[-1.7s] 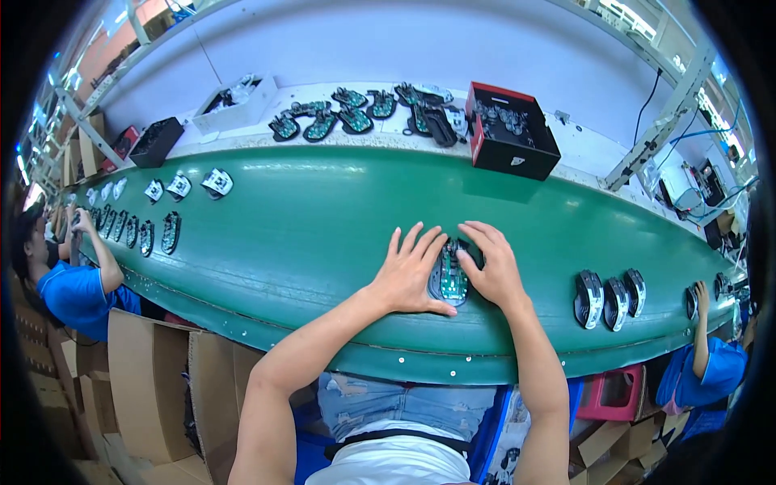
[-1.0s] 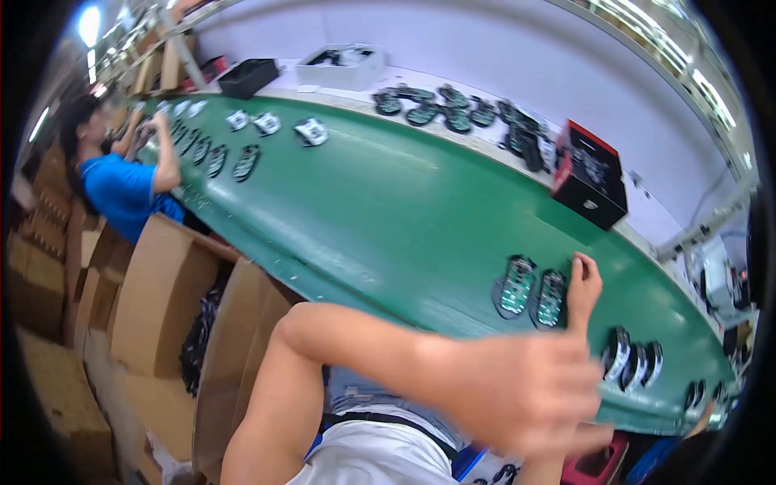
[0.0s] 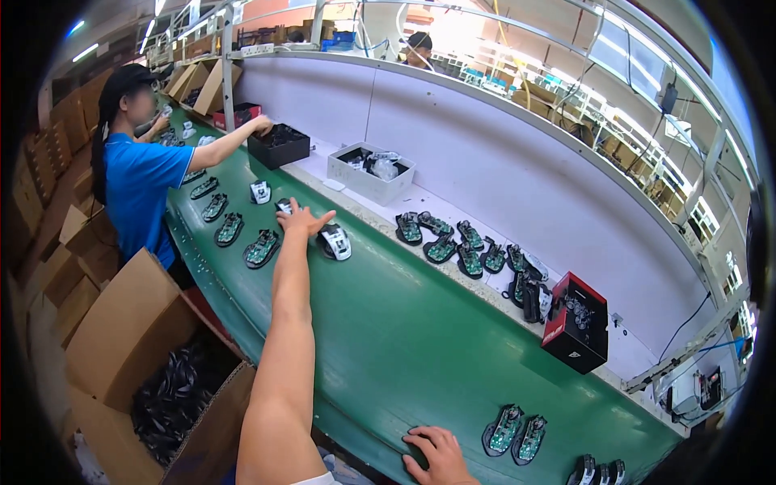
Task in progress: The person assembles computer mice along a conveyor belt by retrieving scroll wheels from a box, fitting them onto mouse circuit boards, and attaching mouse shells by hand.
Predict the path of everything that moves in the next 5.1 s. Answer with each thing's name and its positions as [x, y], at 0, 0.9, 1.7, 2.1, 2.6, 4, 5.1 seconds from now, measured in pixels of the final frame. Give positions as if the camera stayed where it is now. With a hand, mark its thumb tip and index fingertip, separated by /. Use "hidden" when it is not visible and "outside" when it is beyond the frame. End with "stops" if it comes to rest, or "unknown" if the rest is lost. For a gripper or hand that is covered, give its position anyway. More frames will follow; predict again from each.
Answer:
mouse top shell: [333, 241] [466, 437] [534, 439] [561, 437] [558, 428] [551, 438] [562, 447]
mouse top shell: [285, 209] [421, 362] [423, 379] [423, 376] [428, 390] [429, 397] [529, 441]
left hand: [334, 214]/[305, 207] [423, 361]/[420, 336] [429, 379]/[435, 361] [426, 369]/[429, 351] [432, 392]/[437, 370] [436, 400]/[442, 376] [466, 385]/[470, 378]
right hand: [403, 458]/[406, 438] [434, 409]/[466, 376] [487, 431]/[498, 414] [526, 437]/[540, 420] [532, 442]/[542, 425] [545, 442]/[560, 425] [519, 448]/[533, 432]

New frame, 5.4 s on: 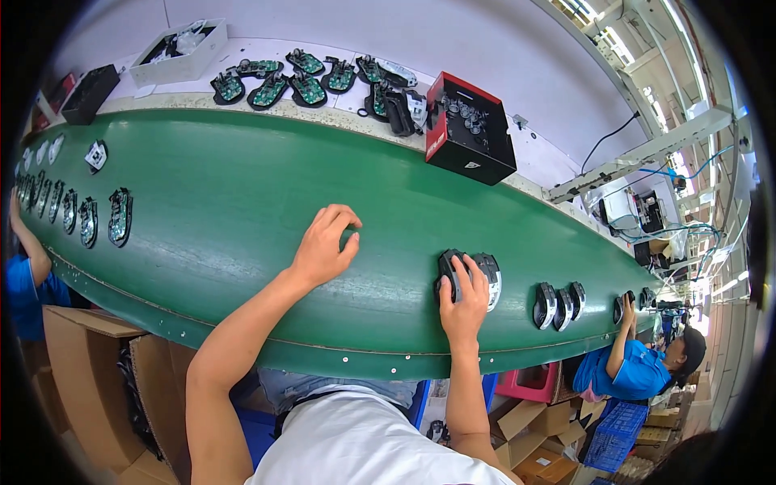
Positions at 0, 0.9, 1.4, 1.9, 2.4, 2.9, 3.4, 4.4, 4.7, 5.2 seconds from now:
mouse top shell: [487, 279] [487, 279] [487, 279] [487, 279] [506, 275] [537, 338] stops
mouse top shell: [451, 276] [467, 282] [471, 277] [454, 267] [446, 270] [462, 283] [510, 322] stops
left hand: [353, 237]/[355, 225] [369, 243]/[369, 234] [368, 242]/[369, 233] [364, 236]/[366, 229] [360, 240]/[364, 231] [368, 249]/[372, 238] [329, 208]/[327, 188] [183, 185]/[164, 175] [192, 183]/[176, 173] [193, 173]/[178, 166]
right hand: [447, 279]/[457, 259] [457, 257]/[454, 240] [479, 250]/[469, 239] [461, 256]/[462, 243] [482, 254]/[498, 244] [459, 274]/[479, 251] [429, 277]/[438, 252] [447, 158]/[463, 135] [444, 147]/[456, 129] [375, 196]/[381, 168]

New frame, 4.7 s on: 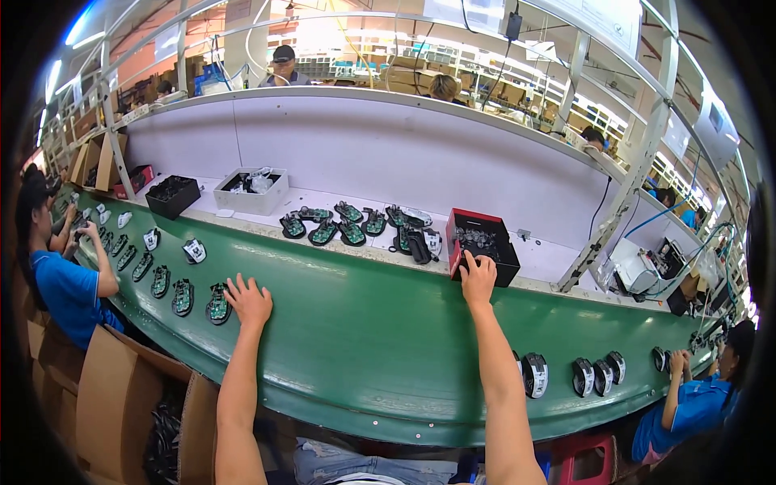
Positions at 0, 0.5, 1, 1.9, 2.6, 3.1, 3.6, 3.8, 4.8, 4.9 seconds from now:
mouse base with circuit board: [219, 303] [219, 303] [219, 303] [219, 303] [222, 306] [224, 308] [304, 330] [317, 334] stops
mouse base with circuit board: [183, 297] [183, 297] [183, 297] [172, 291] hidden hidden hidden [283, 338] stops
mouse base with circuit board: [160, 281] [160, 281] [160, 281] [160, 281] [171, 297] [180, 309] [247, 314] [264, 314] stops
mouse base with circuit board: [142, 267] [142, 267] [142, 267] [142, 267] [142, 267] [142, 267] [142, 267] [142, 267] [153, 277] [160, 279]
left hand: [262, 291]/[249, 281] [265, 283]/[253, 275] [218, 271]/[196, 265] [199, 282]/[181, 280] unknown
right hand: [460, 268]/[466, 251] [408, 310]/[411, 287] [425, 310]/[426, 294] [430, 310]/[432, 293] [429, 311]/[433, 295] [431, 309]/[434, 293] [435, 310]/[438, 293] [440, 311]/[442, 294] [455, 318]/[454, 303] [454, 315]/[454, 300]

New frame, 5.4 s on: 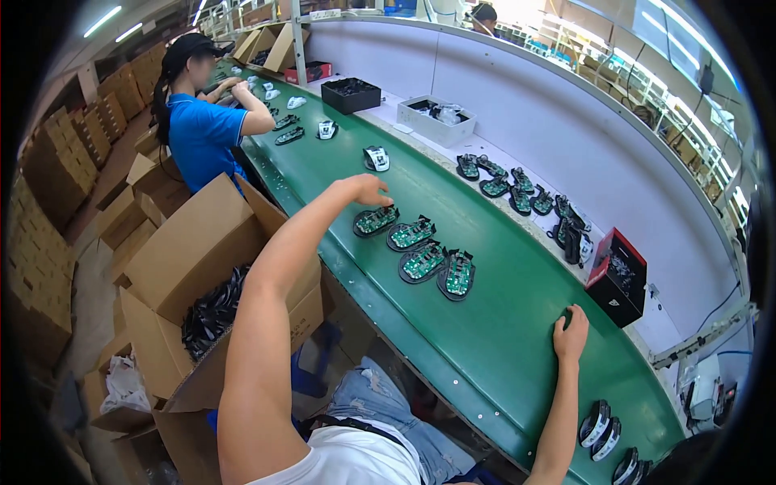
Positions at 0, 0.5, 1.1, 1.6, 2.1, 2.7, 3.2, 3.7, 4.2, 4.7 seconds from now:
mouse base with circuit board: [456, 275] [480, 285] [556, 364] [548, 368] [568, 385] stops
mouse base with circuit board: [422, 262] [435, 278] [552, 360] stops
mouse base with circuit board: [411, 234] [446, 242] [500, 337] [508, 323] [537, 327] stops
mouse base with circuit board: [376, 219] [409, 228] [436, 261] [465, 296] [486, 305] stops
handful of scroll wheels: hidden hidden hidden hidden hidden hidden [598, 262] [640, 276] [543, 313] [537, 331]
left hand: [391, 208]/[387, 193] [447, 255]/[441, 229] [482, 347]/[505, 309] [492, 340]/[515, 311] [508, 333]/[527, 307] [458, 242]/[457, 227] [451, 244]/[452, 229] [466, 243]/[470, 229] [539, 286]/[555, 294] [537, 305]/[551, 313]
right hand: [563, 319]/[570, 308] [429, 292]/[439, 263] [525, 381]/[555, 348] [524, 369]/[553, 347] [553, 340]/[573, 320] [597, 270]/[602, 251] [591, 265]/[589, 267] [651, 271]/[649, 270] [536, 310]/[541, 304] [532, 327]/[538, 312]

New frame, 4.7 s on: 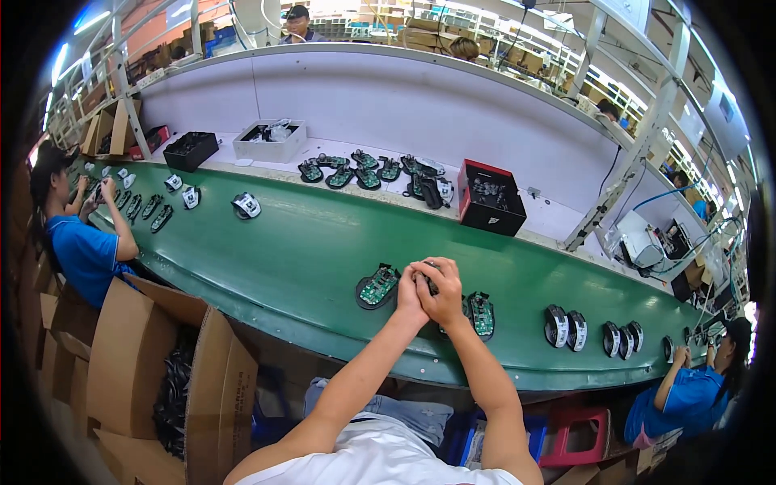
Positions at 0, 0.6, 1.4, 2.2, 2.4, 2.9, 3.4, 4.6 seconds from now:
handful of scroll wheels: [428, 279] [416, 274] [384, 288] [375, 281] [375, 283] [376, 283] [376, 283] [383, 294]
left hand: [417, 258]/[433, 258] [410, 251]/[426, 257] [388, 267]/[398, 279] [372, 262]/[385, 271] [373, 264]/[386, 273] [375, 263]/[386, 273] [376, 263]/[387, 273] [396, 283]/[400, 291]
right hand: [419, 278]/[416, 264] [428, 273]/[427, 266] [506, 309]/[507, 294] [501, 312]/[509, 298] [497, 312]/[501, 296] [503, 313]/[499, 296] [505, 312]/[501, 293] [418, 312]/[432, 304]

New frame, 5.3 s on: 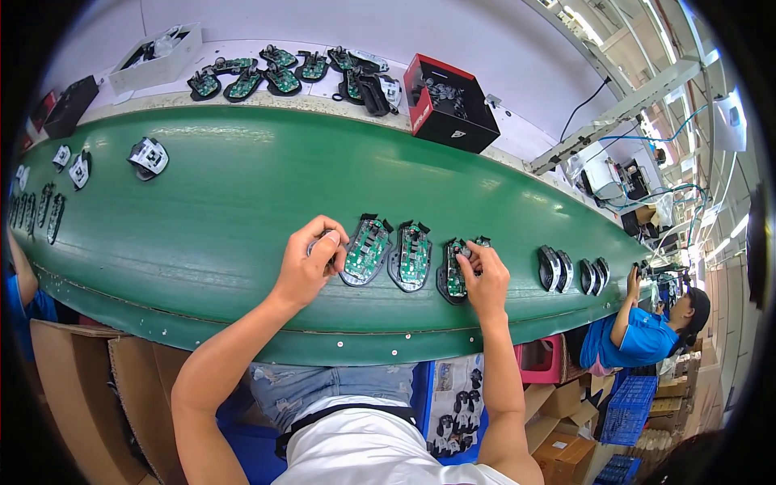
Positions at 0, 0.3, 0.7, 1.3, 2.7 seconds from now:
right hand: [461, 258]/[469, 240] [464, 256]/[465, 235] [468, 254]/[470, 235] [472, 255]/[468, 229] [444, 244]/[448, 223]

